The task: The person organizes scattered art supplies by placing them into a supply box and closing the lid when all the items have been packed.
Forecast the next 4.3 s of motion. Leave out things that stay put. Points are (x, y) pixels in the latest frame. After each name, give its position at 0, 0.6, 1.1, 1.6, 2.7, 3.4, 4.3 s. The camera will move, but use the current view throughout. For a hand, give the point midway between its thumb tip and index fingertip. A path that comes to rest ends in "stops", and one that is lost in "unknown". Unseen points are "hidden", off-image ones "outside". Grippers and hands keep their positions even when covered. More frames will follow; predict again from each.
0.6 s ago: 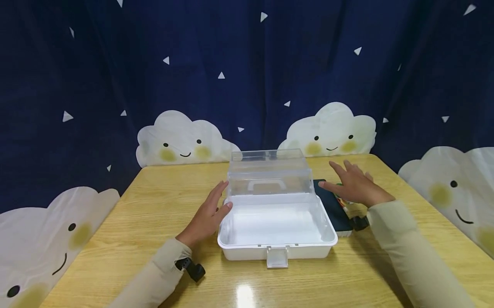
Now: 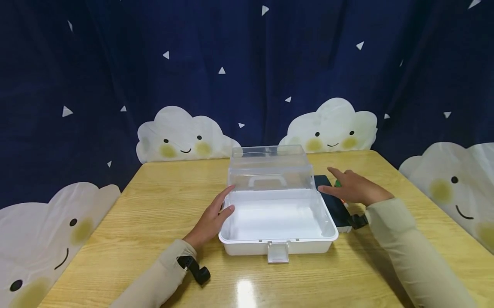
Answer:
right hand: (327, 178) (325, 184) (323, 193) (321, 201) stops

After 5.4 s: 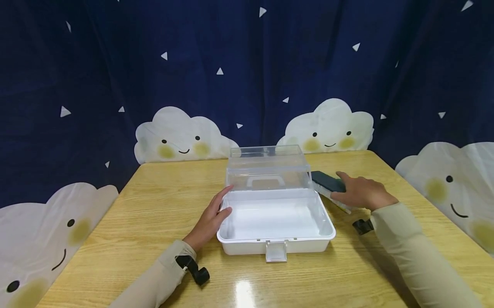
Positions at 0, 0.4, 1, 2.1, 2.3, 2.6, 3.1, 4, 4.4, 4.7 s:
clear palette case with dark teal lid: (332, 188) (332, 180) (332, 179) (332, 169) (332, 164) (332, 160) (333, 151) (321, 148) (309, 150) (305, 152)
right hand: (336, 184) (340, 180) (337, 183) (339, 169) (340, 166) (341, 163) (343, 157) (335, 154) (328, 158) (326, 160)

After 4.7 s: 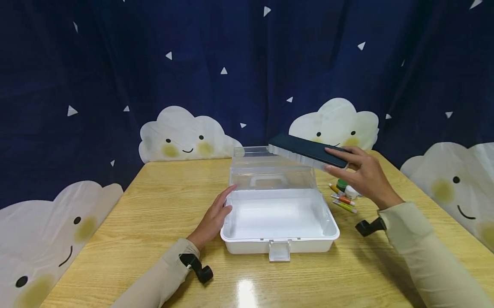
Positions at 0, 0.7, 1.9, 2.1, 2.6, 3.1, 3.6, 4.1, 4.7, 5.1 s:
clear palette case with dark teal lid: (309, 152) (297, 163) (288, 184) (287, 187) (286, 198) (286, 204) (286, 209) (286, 212) stops
right hand: (331, 160) (324, 168) (314, 185) (314, 188) (314, 194) (313, 200) (310, 205) (308, 210) stops

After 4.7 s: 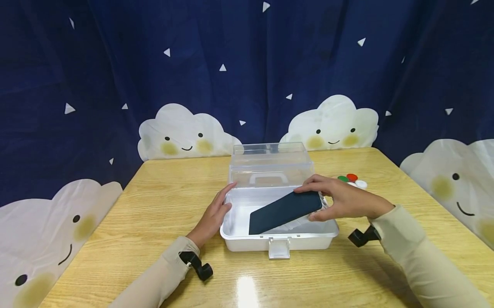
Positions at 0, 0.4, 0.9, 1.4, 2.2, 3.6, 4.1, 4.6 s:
right hand: (306, 205) (306, 205) (307, 205) (311, 205) (316, 207) (317, 211) stops

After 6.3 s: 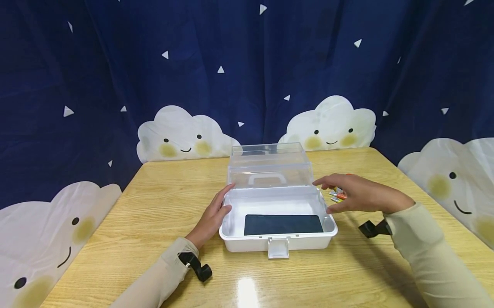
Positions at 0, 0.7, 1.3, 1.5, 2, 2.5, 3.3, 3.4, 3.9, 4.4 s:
right hand: (321, 197) (330, 191) (336, 189) (335, 188) (333, 184) (333, 182) (332, 185) (332, 185) (332, 188) (333, 190)

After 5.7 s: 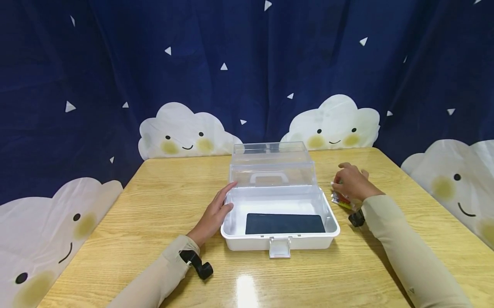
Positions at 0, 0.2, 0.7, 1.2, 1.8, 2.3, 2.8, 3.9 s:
ochre paint tube with white cap: (336, 187) (335, 185) (333, 181) (329, 176) (325, 175) (321, 174) (313, 175) (309, 182)
right hand: (335, 187) (334, 184) (331, 179) (327, 174) (322, 170) (318, 169) (311, 170) (307, 177)

